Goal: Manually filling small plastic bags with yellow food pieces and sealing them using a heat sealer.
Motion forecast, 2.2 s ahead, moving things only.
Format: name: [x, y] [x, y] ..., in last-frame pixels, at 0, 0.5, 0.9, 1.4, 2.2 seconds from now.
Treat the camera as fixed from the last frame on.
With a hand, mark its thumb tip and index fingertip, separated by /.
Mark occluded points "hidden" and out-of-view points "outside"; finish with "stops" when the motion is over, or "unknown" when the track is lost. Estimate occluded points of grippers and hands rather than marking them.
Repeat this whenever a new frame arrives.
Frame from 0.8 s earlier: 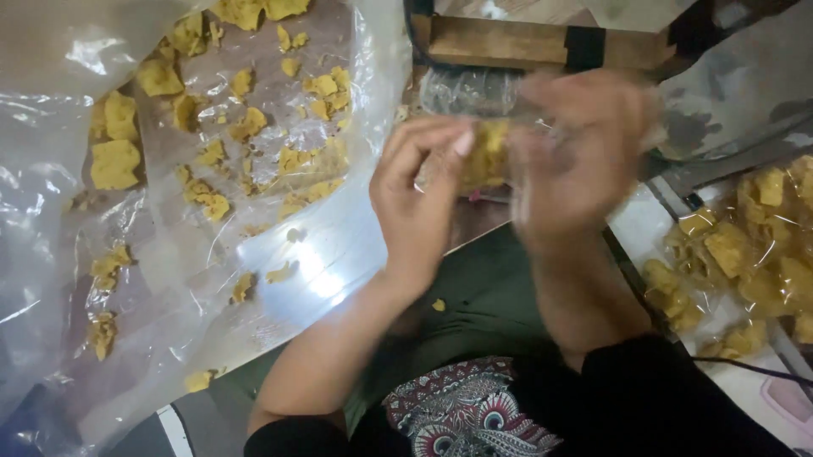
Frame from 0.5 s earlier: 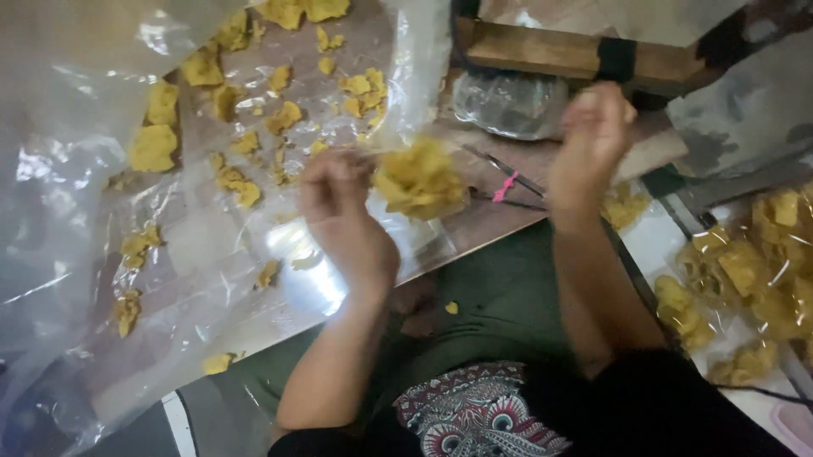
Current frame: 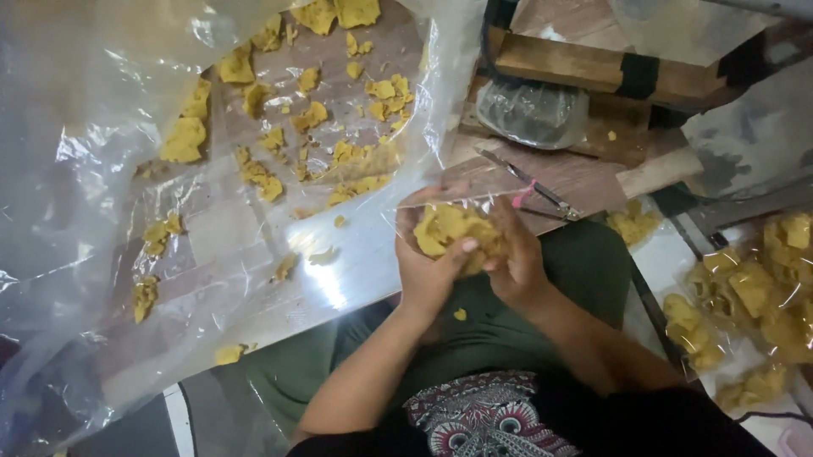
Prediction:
small clear bag of yellow chips: [455, 234] [486, 240] [765, 244] hidden hidden
left hand: [476, 246]/[428, 186] [507, 254]/[459, 206] [610, 312]/[601, 237] [590, 319]/[592, 264] [389, 275]/[392, 261]
right hand: [486, 270]/[499, 197] [517, 260]/[525, 211] [779, 261]/[766, 238] outside [417, 253]/[408, 249]

